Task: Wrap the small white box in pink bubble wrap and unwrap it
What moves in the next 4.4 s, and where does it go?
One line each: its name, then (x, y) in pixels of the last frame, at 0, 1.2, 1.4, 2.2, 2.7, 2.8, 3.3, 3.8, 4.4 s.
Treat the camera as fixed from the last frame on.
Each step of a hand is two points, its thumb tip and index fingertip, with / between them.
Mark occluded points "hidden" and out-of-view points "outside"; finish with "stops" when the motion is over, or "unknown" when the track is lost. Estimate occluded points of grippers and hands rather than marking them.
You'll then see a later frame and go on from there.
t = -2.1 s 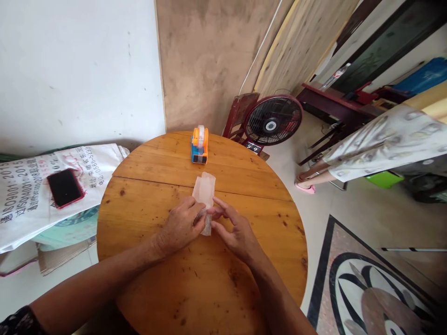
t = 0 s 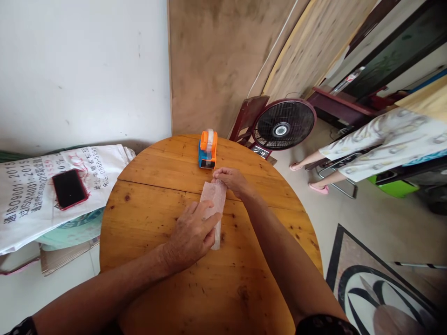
pink bubble wrap sheet: (214, 210) (212, 214) (212, 214) (212, 217) (210, 213) (210, 212) (211, 212) (212, 215) (208, 230)
strip of clear tape: hidden hidden hidden hidden hidden (214, 177) (216, 177) (217, 187) hidden
left hand: (209, 226)/(220, 217) (209, 225)/(215, 185) (210, 225)/(213, 183) (208, 226)/(222, 196) (209, 224)/(215, 220) (210, 225)/(213, 225) (208, 226)/(216, 226) (206, 226)/(209, 221) (208, 224)/(208, 207)
right hand: (214, 175)/(215, 178) (221, 195)/(216, 190) (217, 192)/(212, 188) (213, 189)/(213, 188) (210, 190)/(210, 186) (211, 190)/(210, 181) (213, 186)/(213, 171) (215, 197)/(210, 179) (216, 229)/(217, 206)

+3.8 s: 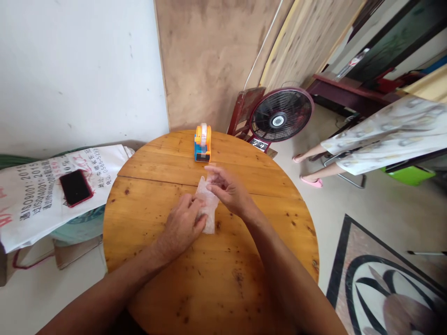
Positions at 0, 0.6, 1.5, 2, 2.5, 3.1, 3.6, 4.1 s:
pink bubble wrap sheet: (207, 204) (202, 217) (205, 222) (203, 220) (208, 215) (209, 211) (210, 215) (208, 216)
strip of clear tape: (210, 177) hidden hidden hidden hidden hidden hidden (211, 192)
left hand: (202, 214)/(205, 210) (203, 212)/(203, 197) (194, 223)/(205, 218) (195, 225)/(205, 212) (206, 217)/(208, 216) (205, 207)/(206, 211) (214, 221)/(217, 199) (213, 220)/(219, 207)
right hand: (209, 186)/(203, 169) (210, 215)/(207, 191) (210, 225)/(212, 195) (207, 232)/(202, 210) (211, 224)/(217, 186) (205, 229)/(215, 188) (211, 225)/(219, 185) (221, 211)/(226, 185)

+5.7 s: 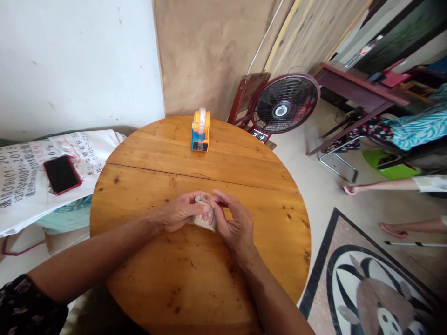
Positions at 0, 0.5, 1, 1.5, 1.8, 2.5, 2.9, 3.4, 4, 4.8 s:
pink bubble wrap sheet: (205, 214) (204, 211) (203, 209) (199, 204) (198, 200) (202, 200) stops
small white box with red logo: (205, 215) (204, 212) (203, 210) (200, 205) (199, 201) (202, 201) stops
left hand: (212, 209)/(212, 206) (207, 213)/(213, 204) (207, 208)/(213, 199) (204, 199)/(209, 192) (200, 196)/(207, 188) (199, 197)/(207, 187) (197, 197)/(205, 186) (200, 202)/(205, 188) (200, 192)/(204, 195) (197, 195)/(204, 197)
right hand: (215, 203)/(212, 192) (217, 200)/(215, 195) (216, 204)/(212, 208) (212, 205)/(206, 206) (212, 213)/(200, 206) (205, 211)/(212, 189) (205, 212)/(208, 192) (204, 209)/(209, 192) (202, 212)/(209, 186) (201, 211)/(207, 190)

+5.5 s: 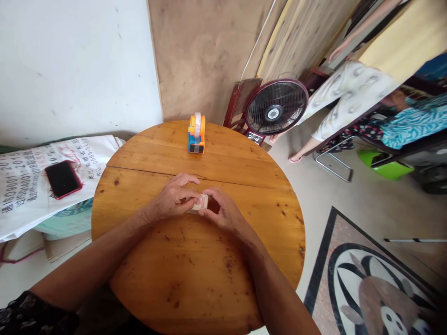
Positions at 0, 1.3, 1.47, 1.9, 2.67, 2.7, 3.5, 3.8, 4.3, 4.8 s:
left hand: (193, 195)/(201, 199) (194, 198)/(201, 196) (193, 199)/(201, 189) (194, 204)/(200, 187) (193, 202)/(200, 190) (194, 202)/(200, 191) (196, 195)/(198, 194) (195, 196)/(197, 198) stops
right hand: (198, 211)/(200, 196) (198, 213)/(198, 193) (196, 215)/(199, 190) (196, 216)/(197, 193) (205, 208)/(205, 192) (206, 208)/(206, 193) (202, 201)/(201, 193) (201, 204)/(200, 194) (204, 199)/(198, 200) (208, 199)/(204, 196)

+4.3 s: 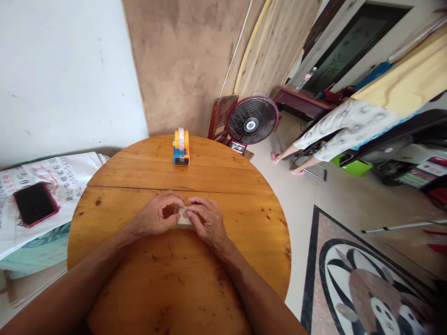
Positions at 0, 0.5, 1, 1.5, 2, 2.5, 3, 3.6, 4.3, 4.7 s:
left hand: (180, 213)/(184, 210) (182, 211)/(185, 211) (183, 214)/(184, 207) (184, 216)/(185, 209) (183, 215)/(185, 209) (184, 215)/(185, 205) (181, 214)/(183, 204) (181, 214)/(183, 205) (184, 220)/(186, 201) (184, 224)/(184, 189)
right hand: (189, 212)/(184, 213) (193, 211)/(189, 208) (189, 209)/(185, 210) (187, 210)/(183, 212) (187, 210)/(183, 212) (198, 209)/(194, 204) (188, 214)/(189, 207) (186, 212)/(187, 205) (188, 208)/(186, 208) (191, 208)/(188, 211)

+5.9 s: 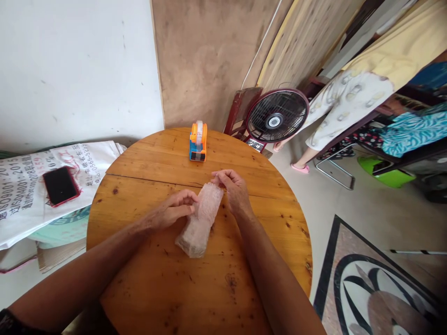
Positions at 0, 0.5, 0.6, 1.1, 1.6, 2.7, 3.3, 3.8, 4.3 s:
pink bubble wrap sheet: (200, 220) (198, 220) (196, 220) (202, 220) (204, 216) (199, 207) (200, 207) (199, 207) (186, 230)
left hand: (197, 207)/(198, 203) (199, 211)/(204, 197) (200, 212)/(205, 196) (196, 205)/(200, 194) (192, 198)/(188, 198) (178, 186)/(176, 187) (184, 200)/(183, 200) (177, 212)/(188, 205) (177, 249)/(179, 250)
right hand: (219, 172)/(216, 177) (214, 189)/(218, 201) (202, 201)/(210, 208) (219, 191)/(215, 199) (222, 191)/(216, 190) (230, 189)/(233, 201) (228, 191)/(226, 196) stops

